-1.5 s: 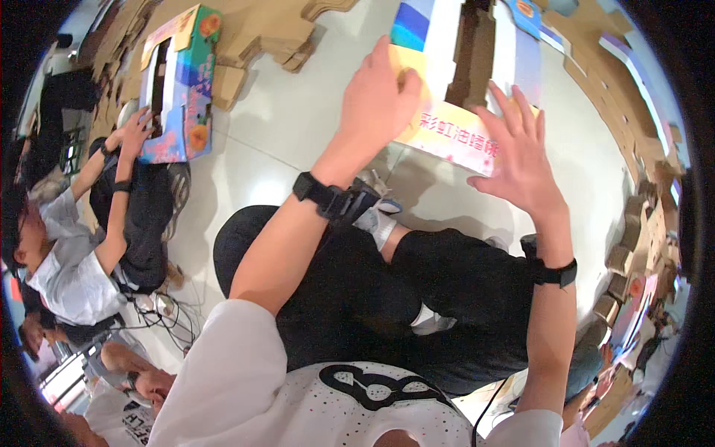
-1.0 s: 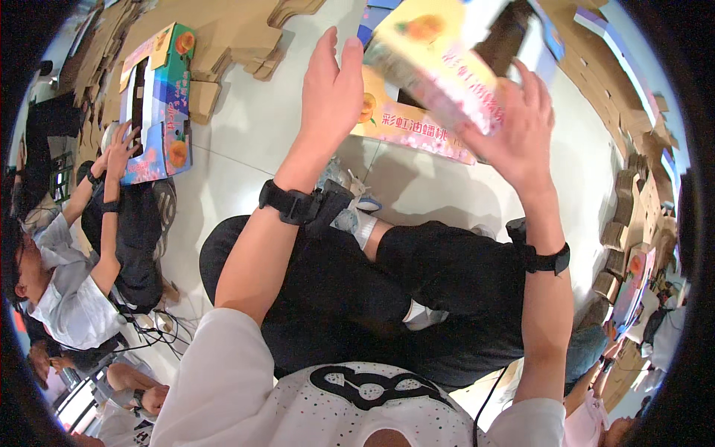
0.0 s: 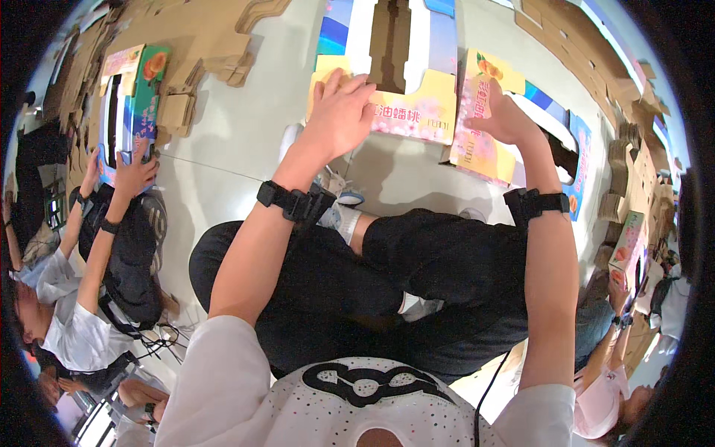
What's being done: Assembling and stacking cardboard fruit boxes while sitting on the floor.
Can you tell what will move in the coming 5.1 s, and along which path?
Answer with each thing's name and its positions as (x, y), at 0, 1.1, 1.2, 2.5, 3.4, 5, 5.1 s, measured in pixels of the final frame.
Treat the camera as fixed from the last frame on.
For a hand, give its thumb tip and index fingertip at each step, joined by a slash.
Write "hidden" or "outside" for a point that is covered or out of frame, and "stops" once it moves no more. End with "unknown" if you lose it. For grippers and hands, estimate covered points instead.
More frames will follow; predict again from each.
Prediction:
colorful cardboard peach box: (527, 132) (538, 85) (540, 80) (536, 138) stops
colorful cardboard peach box: (131, 114) (131, 114) (131, 114) (131, 114) outside (413, 41) (404, 49)
colorful cardboard peach box: (389, 58) (394, 65) (393, 67) (393, 49) (385, 44) (386, 133) (386, 133)
left hand: (371, 106)/(370, 85) (354, 68)/(347, 59) (352, 65)/(345, 56) (375, 73)/(358, 63) (375, 67)/(363, 62) (333, 58)/(326, 47) (316, 60)/(314, 58)
right hand: (469, 124)/(493, 86) (488, 73)/(534, 41) (492, 74)/(537, 41) (454, 22)/outside unknown

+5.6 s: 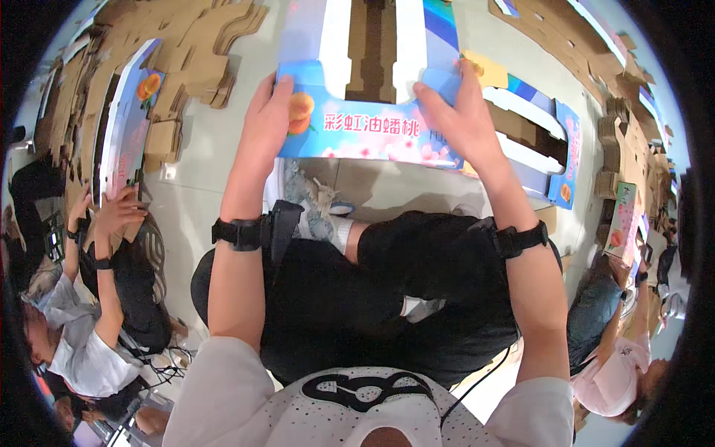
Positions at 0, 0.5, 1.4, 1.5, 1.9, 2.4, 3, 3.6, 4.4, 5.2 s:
colorful cardboard peach box: (371, 67) (372, 68) (375, 60) (377, 61) (392, 78) (392, 72) (428, 61) (419, 47) (396, 69) (363, 54)
left hand: (290, 80)/(289, 82) (288, 75)/(292, 71) (306, 75)/(290, 75) (308, 75)/(296, 82) (306, 76)/(310, 123) (309, 79)/(290, 76) (282, 66)/(269, 68) (247, 58)/(238, 60) (236, 60)/(218, 68) (307, 78)/(293, 72)
right hand: (418, 88)/(460, 66) (395, 153)/(405, 79) (402, 128)/(436, 58) (403, 115)/(451, 55) (455, 79)/(492, 58) (360, 176)/(393, 91) (436, 106)/(476, 78) (477, 136)/(482, 63) (493, 97)/(460, 46) (413, 110)/(454, 70)

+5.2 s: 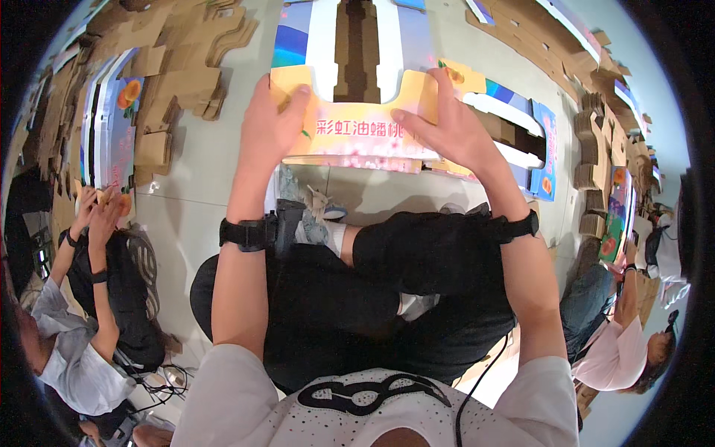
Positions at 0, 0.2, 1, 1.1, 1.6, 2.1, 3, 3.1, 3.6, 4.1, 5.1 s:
colorful cardboard peach box: (503, 129) (503, 129) (503, 129) (508, 130) (498, 104) (424, 47) (353, 48) (358, 42) (344, 54) (355, 50) (341, 38)
colorful cardboard peach box: (355, 65) (361, 75) (358, 68) (357, 67) (357, 70) (303, 75) stops
left hand: (304, 87)/(288, 82) (306, 88)/(286, 82) (283, 76)/(256, 66) (295, 79)/(270, 61) (306, 83)/(278, 57) (257, 60)/(275, 65) (226, 55)/(271, 57) (217, 55)/(266, 51) (209, 53)/(252, 50) (238, 61)/(266, 61) (205, 70)/(228, 55)
right hand: (402, 115)/(438, 77) (405, 120)/(434, 87) (438, 88)/(462, 69) (444, 94)/(475, 76) (448, 99)/(479, 92) (441, 139)/(464, 45) (468, 75)/(447, 72) (474, 74)/(453, 75) (459, 101)/(451, 82) (459, 99)/(453, 77) (431, 90)/(427, 65)

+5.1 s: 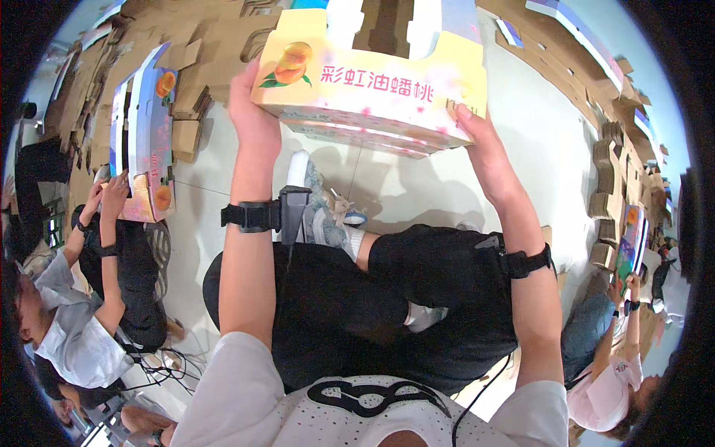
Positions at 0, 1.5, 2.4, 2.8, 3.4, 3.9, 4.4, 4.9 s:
colorful cardboard peach box: (380, 50) (415, 56) (435, 66) (471, 72) (521, 108) (521, 148) stops
colorful cardboard peach box: (369, 133) (369, 133) (369, 133) (355, 54) (394, 62) (391, 70) (396, 74) (396, 87)
left hand: (242, 66)/(266, 54) (269, 68)/(288, 51) (305, 60)/(285, 48) (355, 97)/(329, 63) (359, 101)/(333, 64) (362, 101)/(335, 63) (371, 105)/(344, 68) (355, 82)/(332, 59)
right hand: (459, 108)/(457, 83) (477, 125)/(471, 73) (445, 171)/(451, 90) (454, 146)/(505, 85) (525, 166)/(536, 125) (478, 111)/(483, 86) (448, 92)/(466, 75) (437, 96)/(467, 70)

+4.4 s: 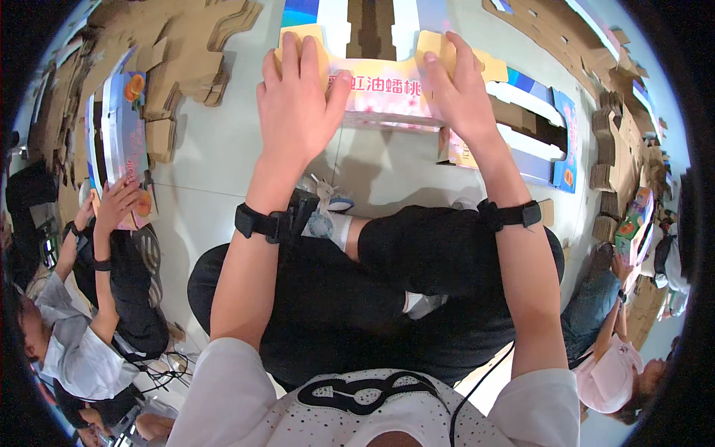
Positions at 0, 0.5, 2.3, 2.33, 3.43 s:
colorful cardboard peach box: (369, 42) (370, 57) stops
left hand: (344, 79)/(311, 43) (323, 56)/(296, 35) (306, 61)/(286, 61) stops
right hand: (431, 59)/(451, 41) (419, 64)/(451, 34) (422, 60)/(450, 60) (423, 60)/(448, 61) (456, 87)/(486, 75)

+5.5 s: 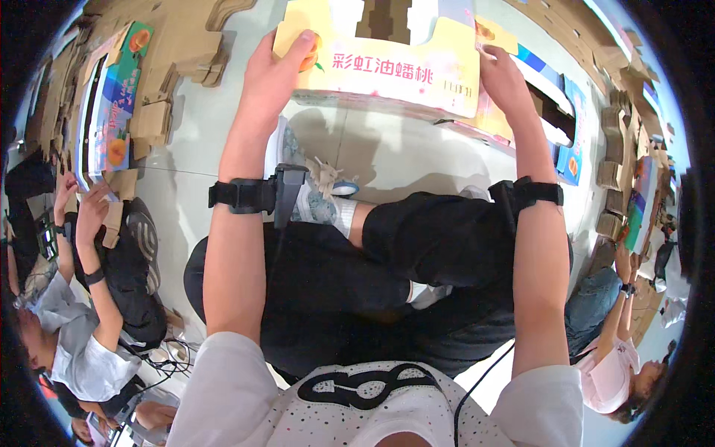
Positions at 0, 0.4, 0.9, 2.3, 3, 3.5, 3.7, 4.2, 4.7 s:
colorful cardboard peach box: (534, 101) (522, 106) (524, 47) (375, 22) (375, 16) (375, 19) (383, 19) (489, 31) (534, 34)
colorful cardboard peach box: (382, 39) (370, 40) (370, 37) (363, 95) (363, 95) (363, 95) (363, 95) (369, 41) (384, 20)
left hand: (308, 33)/(297, 33) (300, 38)/(290, 39) (304, 39)/(290, 39) (226, 17)/(256, 11) (240, 27)/(250, 11) (273, 39)/(242, 16) (262, 29)/(250, 15) (306, 37)/(290, 17) (307, 39)/(288, 13)
right hand: (464, 54)/(481, 50) (451, 88)/(500, 74) (501, 34)/(535, 27) (498, 36)/(482, 30) (500, 28)/(476, 28) (499, 28)/(475, 28) (504, 31)/(485, 31) (589, 53)/(568, 42) (581, 77)/(564, 74)

